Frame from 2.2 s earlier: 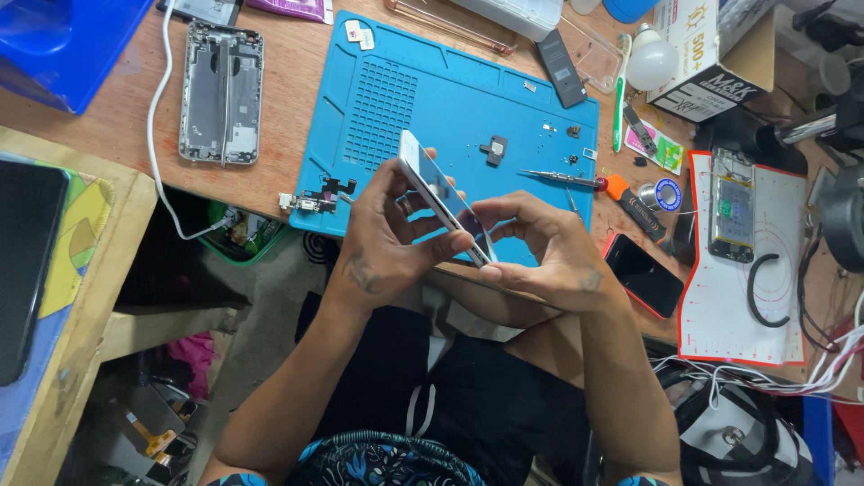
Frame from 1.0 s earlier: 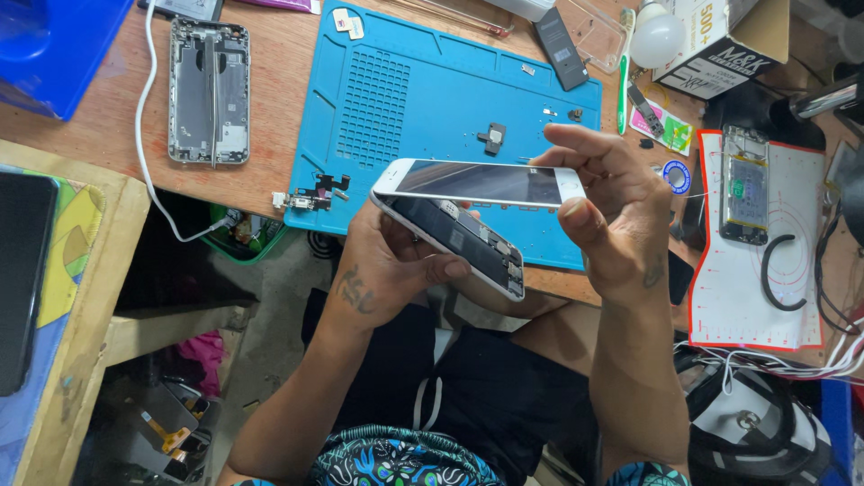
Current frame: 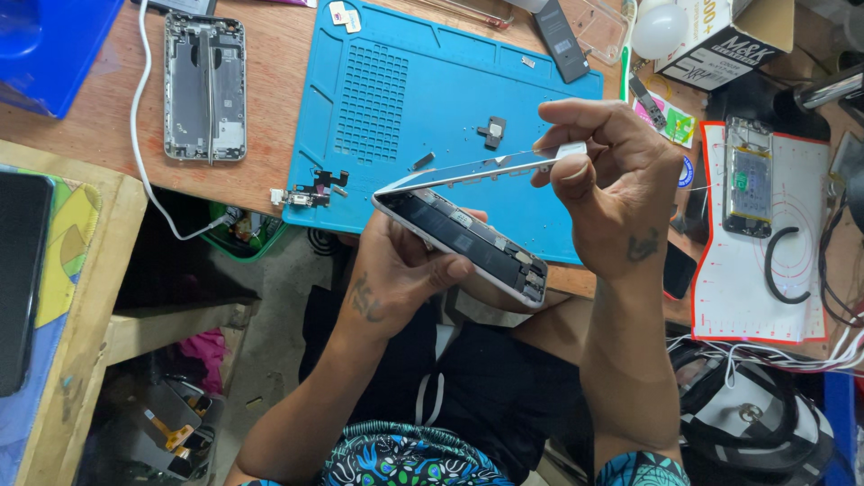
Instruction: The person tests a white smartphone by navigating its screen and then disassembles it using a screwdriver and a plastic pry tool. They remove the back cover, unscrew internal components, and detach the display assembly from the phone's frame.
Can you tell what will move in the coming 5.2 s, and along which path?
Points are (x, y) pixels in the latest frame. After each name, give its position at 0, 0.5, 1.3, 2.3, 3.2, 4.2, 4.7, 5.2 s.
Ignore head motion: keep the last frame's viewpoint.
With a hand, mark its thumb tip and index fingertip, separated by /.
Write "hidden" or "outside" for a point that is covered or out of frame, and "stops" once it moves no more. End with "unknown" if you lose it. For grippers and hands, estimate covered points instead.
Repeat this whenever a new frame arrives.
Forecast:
white smartphone: (466, 219) (449, 212) (448, 210) (419, 211) (401, 210) (430, 206) (434, 208) (413, 207)
silver screwdriver with orange cap: (584, 191) (584, 191) (584, 191) (584, 191) (584, 191) (584, 191) (617, 182) (456, 150)
left hand: (468, 263)/(448, 192) (461, 270)/(409, 178) (433, 264)/(373, 174) (400, 260)/(378, 164) (400, 254)/(385, 159) (400, 251)/(379, 162) (403, 252)/(382, 163) (392, 245)/(366, 157)
right hand: (560, 167)/(551, 118) (515, 221)/(522, 134) (500, 248)/(504, 139) (403, 223)/(414, 119) (396, 256)/(394, 193) (573, 203)/(589, 188) (609, 206)/(621, 213) (471, 209)/(488, 194)

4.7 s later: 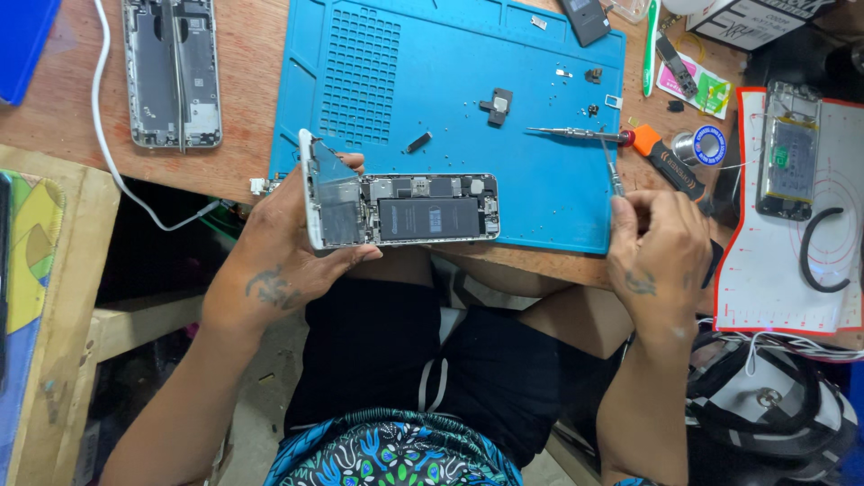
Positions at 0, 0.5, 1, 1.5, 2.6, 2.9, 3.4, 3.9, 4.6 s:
white smartphone: (416, 208) (392, 208) (359, 206) (354, 209) (351, 213) (348, 216) (383, 215) (393, 210) (403, 222)
silver screwdriver with orange cap: (620, 189) (459, 206) (411, 207) (407, 206) (402, 197) (399, 189) (520, 58) (426, 3) (430, 12)
left hand: (383, 257)/(356, 159) (370, 250)/(336, 153) (360, 253)/(326, 154) (361, 257)/(326, 154) (363, 257)/(326, 160) (363, 262)/(326, 159) (361, 261)/(325, 157) (366, 257)/(328, 159) (372, 267)/(336, 169)
right hand: (617, 199)/(631, 206) (453, 215)/(470, 199) (374, 208)/(391, 193) (365, 208)/(383, 195) (348, 176)/(402, 196) (328, 199)/(377, 187) (505, 78)/(519, 59) (436, 5)/outside (572, 149)/(577, 137)

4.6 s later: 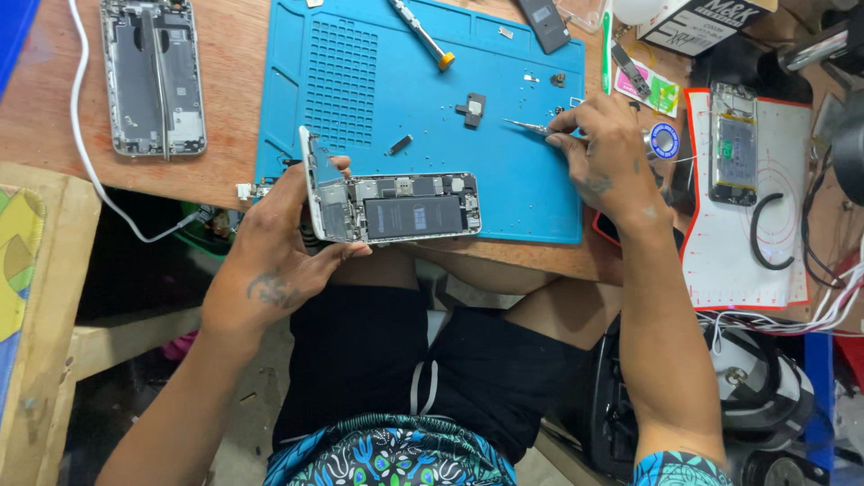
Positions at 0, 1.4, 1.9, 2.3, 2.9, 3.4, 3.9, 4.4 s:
white smartphone: (402, 208) (344, 200) (344, 205) stops
silver screwdriver with red cap: (547, 130) (316, 175) hidden hidden hidden hidden hidden hidden
left hand: (375, 252)/(338, 160) (355, 247)/(320, 145) stops
right hand: (550, 141)/(553, 129) (360, 206)/(364, 185) (326, 200)/(328, 142) (350, 180)/(351, 126) (346, 189)/(366, 143) (348, 195)/(363, 177) (342, 184)/(383, 186) (356, 198)/(347, 183)

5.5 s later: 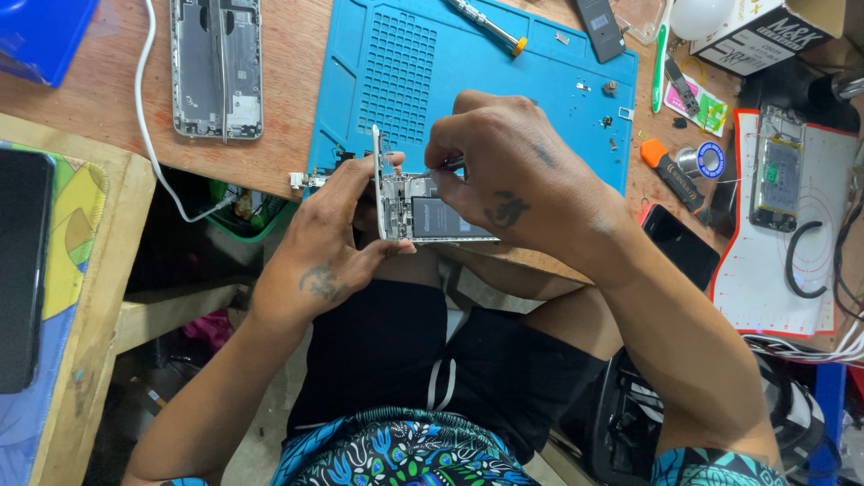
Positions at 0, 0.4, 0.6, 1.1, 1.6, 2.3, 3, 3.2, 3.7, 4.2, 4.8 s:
silver screwdriver with red cap: (452, 163) (452, 163) (455, 163) hidden hidden (469, 149) (463, 118) (463, 121) (501, 152) (472, 177) (455, 178)
right hand: (436, 179)/(433, 164) (439, 181)/(433, 163) (442, 181)/(437, 163) (429, 162)/(457, 168) (422, 164)/(416, 108) (454, 164)/(449, 143) (464, 129)/(434, 87) (464, 126)/(432, 87) (482, 169)/(471, 154) (459, 195)/(448, 178) (449, 202)/(434, 181)

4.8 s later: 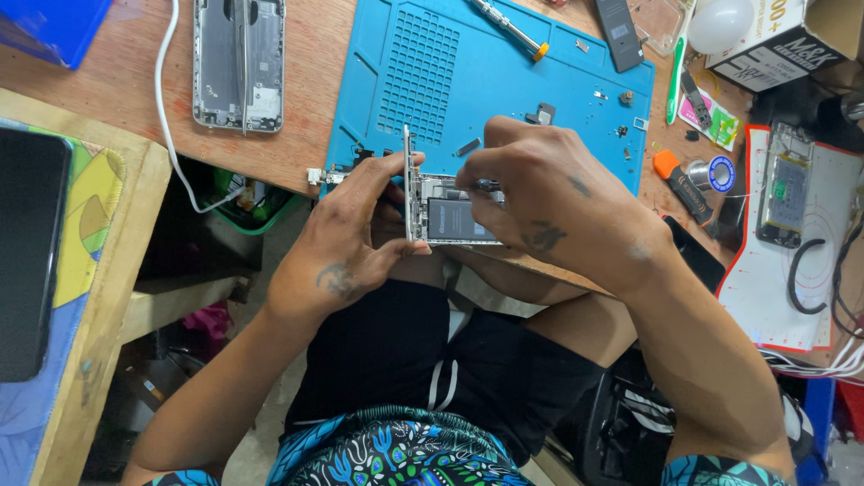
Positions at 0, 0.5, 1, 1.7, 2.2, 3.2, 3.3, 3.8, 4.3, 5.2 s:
white smartphone: (448, 212) (452, 214) (454, 216) (469, 209) (468, 207) (464, 211) (462, 211) (455, 212) (465, 214) (450, 215)
silver screwdriver with red cap: (486, 185) hidden hidden (513, 94) (495, 118) (513, 183) (506, 183) (494, 181) (457, 187) (468, 179)
right hand: (479, 209)/(463, 187) (477, 192)/(451, 177) (466, 181)/(492, 182) (487, 95)/(486, 79) (500, 130)/(467, 95) (504, 202)/(482, 178) (497, 206)/(477, 181) (489, 202)/(467, 180) (469, 171)/(491, 168) (461, 200)/(474, 170)

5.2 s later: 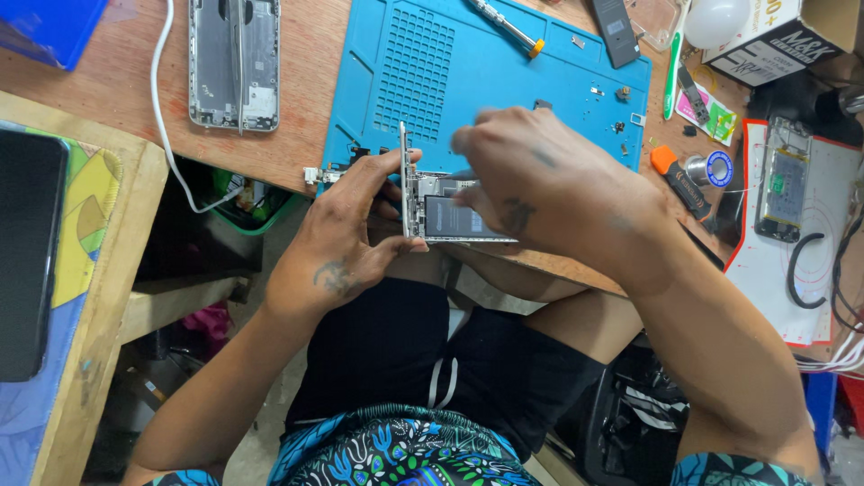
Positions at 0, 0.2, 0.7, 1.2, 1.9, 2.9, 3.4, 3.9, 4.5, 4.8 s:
white smartphone: (445, 211) (457, 208) (462, 200) (463, 202) (462, 206) (447, 207) (444, 207) (437, 206) stops
silver screwdriver with red cap: (463, 175) (480, 167) (498, 102) (480, 132) (501, 182) (481, 180) (474, 180) hidden hidden hidden
right hand: (456, 196)/(469, 167) (492, 181)/(463, 171) (493, 115)/(470, 85) (488, 144)/(441, 93) (490, 199)/(480, 183) (468, 196)/(471, 179) (463, 195)/(471, 181) (482, 217)/(518, 211) (475, 203)/(508, 199) (461, 212)/(497, 196)

